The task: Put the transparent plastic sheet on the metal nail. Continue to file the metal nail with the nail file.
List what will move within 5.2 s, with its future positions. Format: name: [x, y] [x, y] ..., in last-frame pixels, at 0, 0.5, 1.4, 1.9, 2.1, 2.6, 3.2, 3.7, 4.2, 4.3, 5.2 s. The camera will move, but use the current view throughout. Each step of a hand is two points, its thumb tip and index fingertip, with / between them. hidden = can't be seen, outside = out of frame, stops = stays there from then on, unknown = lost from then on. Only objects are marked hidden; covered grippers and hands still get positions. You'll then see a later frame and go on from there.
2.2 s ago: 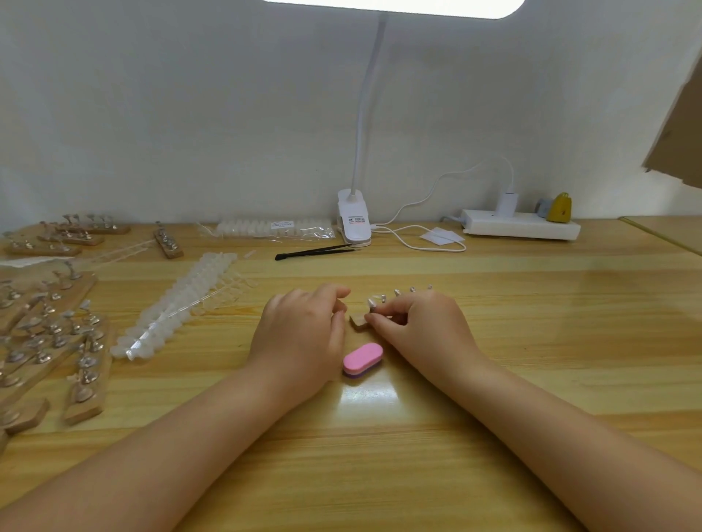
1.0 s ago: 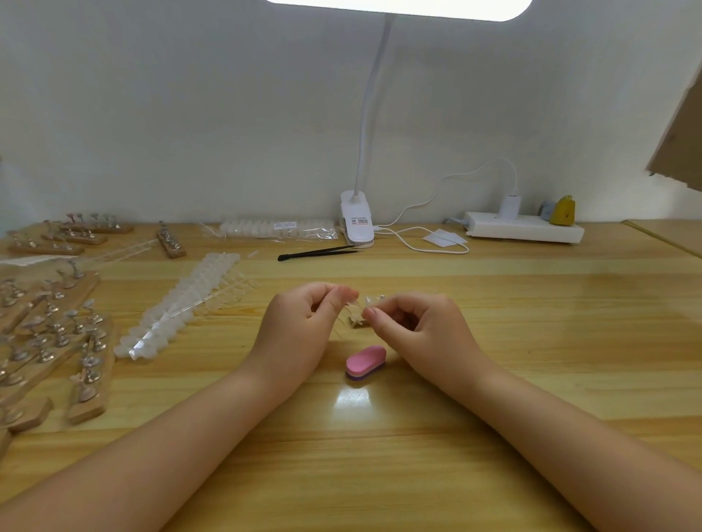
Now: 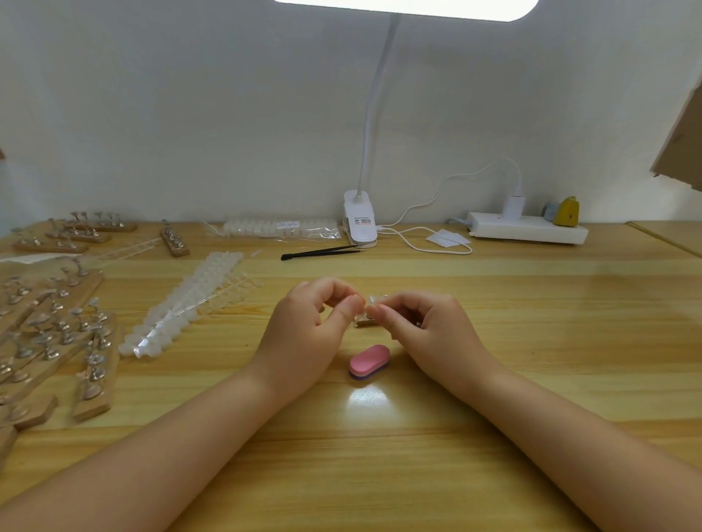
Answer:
pink oval nail buffer: [370, 361] [370, 361] [370, 361] [370, 361] [370, 361] [377, 362] [387, 312] [395, 317] [372, 298] [404, 321] [404, 315]
clear plastic nail-tip strip: [365, 308] [367, 329] [366, 316] [365, 313] [366, 309] hidden hidden hidden hidden hidden hidden
transparent false nail tip: [370, 306] [372, 306] hidden hidden [374, 303] [385, 297] [400, 293] [390, 297] [390, 296] stops
left hand: [358, 297]/[364, 302] [369, 312]/[367, 315] [364, 314]/[357, 317] [367, 312]/[362, 315] [372, 314]/[370, 315] [387, 334]/[375, 327] [385, 314]/[398, 284] [407, 332]/[402, 329] [372, 300]/[376, 283] [393, 313]/[403, 301] [383, 299]/[407, 302]
right hand: [368, 312]/[364, 313] [369, 310]/[374, 311] [371, 312]/[360, 315] [370, 308]/[369, 329] [372, 307]/[367, 317] [383, 299]/[384, 304] [389, 300]/[402, 313] [388, 304]/[397, 315] [393, 301]/[394, 307] stops

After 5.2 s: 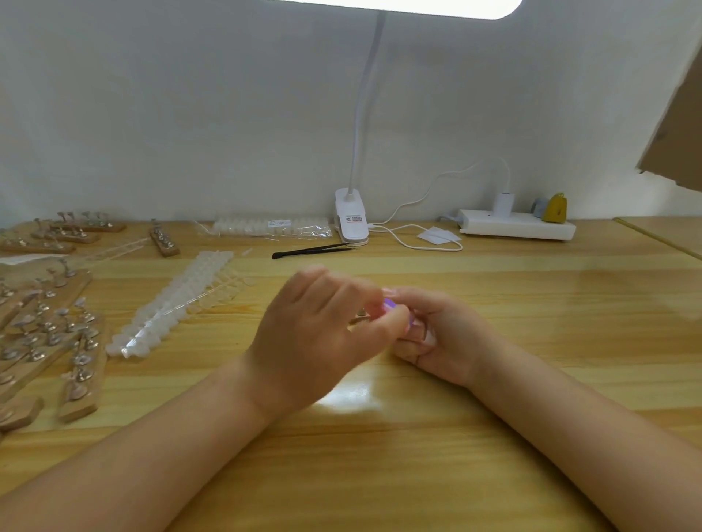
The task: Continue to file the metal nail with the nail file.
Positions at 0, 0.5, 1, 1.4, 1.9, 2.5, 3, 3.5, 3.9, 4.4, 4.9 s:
pink oval nail buffer: [393, 312] [364, 295] [369, 293] [372, 296] [380, 305] [386, 307] [389, 308] [364, 297] [356, 293] [374, 299] [396, 313]
left hand: [372, 296]/[395, 298] [351, 288]/[375, 284] [363, 287]/[366, 277] [374, 295]/[368, 283] [365, 298]/[385, 296] [372, 299]/[387, 295] [369, 300]/[392, 298] [356, 291]/[364, 283] [350, 287]/[365, 286] [355, 286]/[377, 287] [370, 297]/[397, 299]

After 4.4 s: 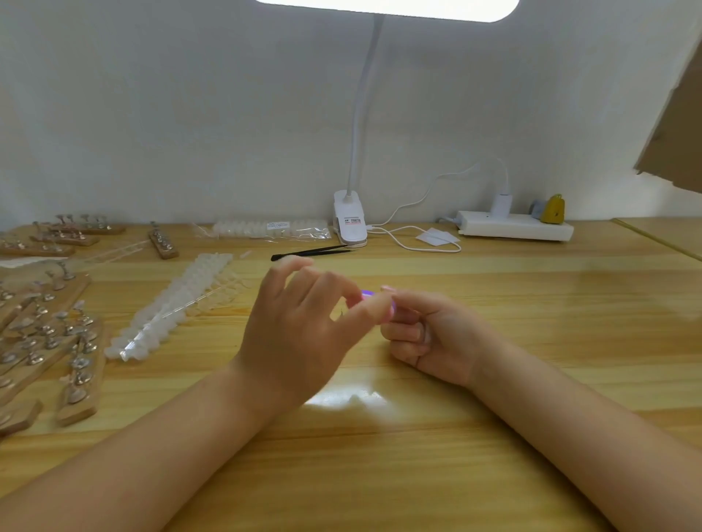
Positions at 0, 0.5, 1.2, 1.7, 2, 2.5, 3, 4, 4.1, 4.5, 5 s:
pink oval nail buffer: [373, 301] [394, 315] [386, 312] [373, 303] [382, 310] [362, 290] [381, 306] [392, 317] [371, 303] [352, 292] [366, 300]
left hand: [354, 288]/[376, 289] [369, 299]/[396, 300] [368, 300]/[390, 297] [360, 297]/[380, 292] [366, 298]/[390, 298] [359, 288]/[358, 260] [375, 295]/[378, 283] [372, 308]/[405, 307] [353, 295]/[385, 290] [331, 285]/[371, 281] [349, 290]/[383, 287]
right hand: [381, 296]/[388, 305] [376, 306]/[377, 316] [377, 303]/[379, 312] [376, 304]/[382, 310] [376, 302]/[383, 308] [382, 293]/[389, 303] [382, 295]/[396, 303] [375, 307]/[380, 320] [375, 309]/[380, 314] [381, 299]/[387, 306] [378, 299]/[370, 302]

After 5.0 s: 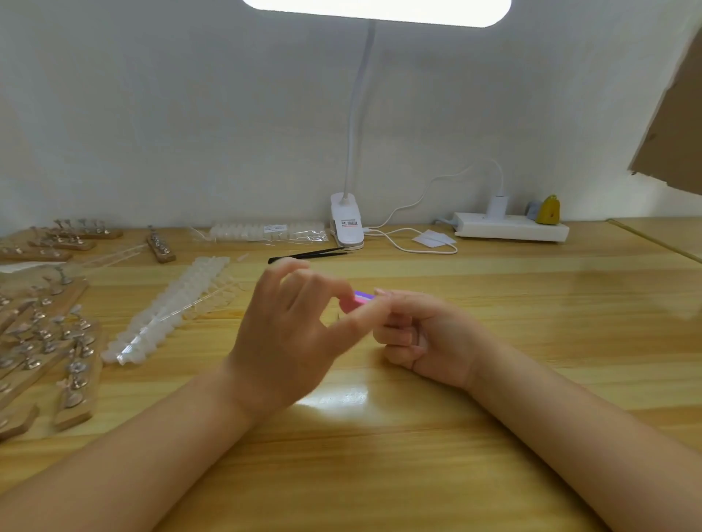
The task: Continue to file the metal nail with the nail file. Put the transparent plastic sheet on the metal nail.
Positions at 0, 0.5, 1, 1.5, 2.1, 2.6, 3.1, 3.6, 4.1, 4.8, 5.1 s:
pink oval nail buffer: [361, 302] [379, 313] [345, 292] [347, 295] [370, 306] [338, 287] [348, 292] [376, 311] [358, 314] [356, 343] [356, 343]
transparent false nail tip: [377, 302] [377, 303] [376, 303] [378, 302] [377, 304] [376, 306] [375, 308] [381, 298] [387, 288] [365, 304] [356, 301]
left hand: [344, 292]/[377, 289] [359, 304]/[392, 303] [335, 292]/[361, 284] [330, 287]/[363, 281] [349, 297]/[382, 295] [330, 287]/[351, 277] [340, 291]/[358, 281] [366, 303]/[378, 291] [346, 308]/[347, 299] [374, 319]/[373, 305] [356, 307]/[355, 299]
right hand: [373, 301]/[366, 304] [371, 307]/[368, 311] [370, 303]/[378, 310] [381, 298]/[384, 307] [371, 305]/[379, 308] [373, 302]/[377, 311] [374, 303]/[378, 313] [374, 303]/[378, 311] [391, 274]/[390, 295] [365, 301]/[341, 317] [383, 274]/[376, 296]

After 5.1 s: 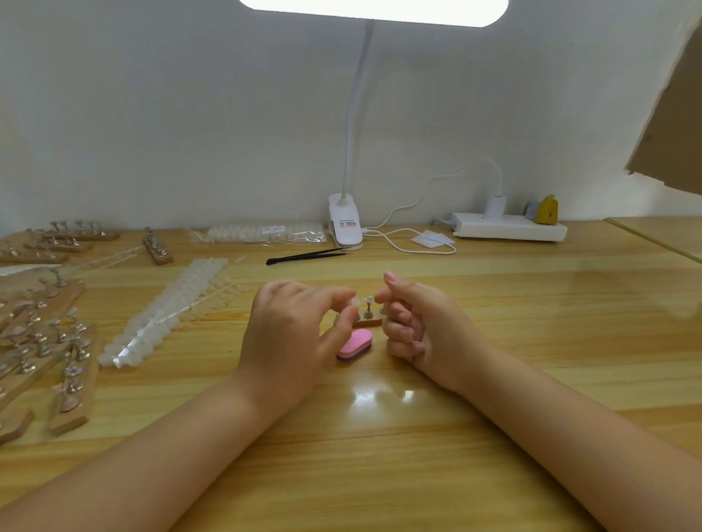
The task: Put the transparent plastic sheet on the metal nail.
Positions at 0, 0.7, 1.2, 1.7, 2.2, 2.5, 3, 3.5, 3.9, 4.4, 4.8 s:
transparent false nail tip: [355, 302] [361, 307] [359, 307] [355, 303] [354, 301] [355, 302] [356, 305] [359, 301] [355, 301] [371, 293] [382, 287]
metal nail holder peg: [369, 308] [369, 308] [374, 302] [360, 308] [359, 309] [359, 309] [360, 310] [361, 307] [358, 305] [373, 298] [383, 292]
left hand: [355, 308]/[354, 300] [357, 322]/[355, 305] [350, 314]/[355, 298] [352, 305]/[353, 296] [347, 305]/[347, 298] [348, 308]/[350, 303] [350, 310]/[353, 304] [358, 307]/[364, 289] [355, 305]/[345, 313] [351, 318]/[349, 325] [327, 283]/[335, 296]
right hand: [382, 274]/[375, 297] [370, 304]/[370, 317] [372, 304]/[370, 306] [361, 312]/[353, 313] [362, 311]/[352, 309] [363, 312]/[354, 312] [362, 314]/[354, 315] [369, 307]/[362, 304] [363, 310]/[360, 307] [368, 317]/[361, 317] [379, 299]/[379, 299]

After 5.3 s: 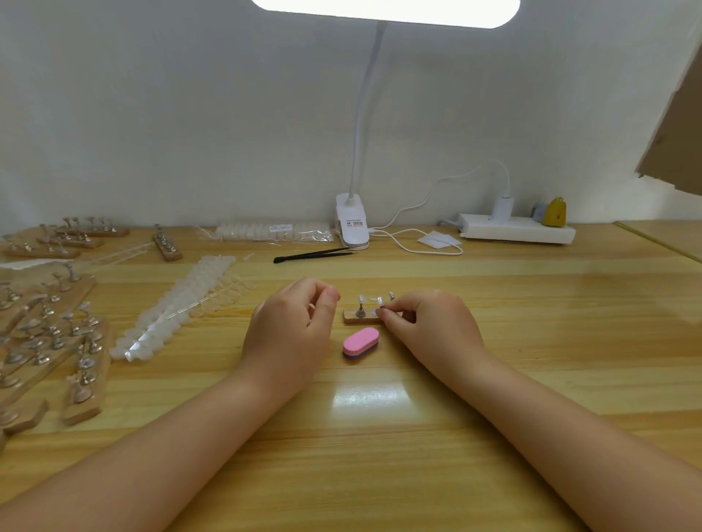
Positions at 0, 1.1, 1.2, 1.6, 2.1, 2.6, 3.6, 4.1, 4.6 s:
clear plastic nail-tip strip: hidden [307, 313] [307, 313] [327, 318] [347, 291] [354, 311] [367, 288] [359, 300] [329, 317]
left hand: [332, 284]/[339, 295] [315, 305]/[281, 300] [316, 316]/[274, 331] [316, 309]/[310, 311] [340, 294]/[337, 285] [361, 306]/[358, 298] [360, 308]/[360, 297] [344, 308]/[348, 305] [316, 299]/[316, 289]
right hand: [382, 304]/[378, 308] [384, 309]/[381, 315] [384, 309]/[385, 322] [380, 309]/[383, 327] [360, 303]/[359, 315] [369, 298]/[365, 303] [366, 300]/[367, 306] [363, 306]/[366, 313] [368, 301]/[367, 304]

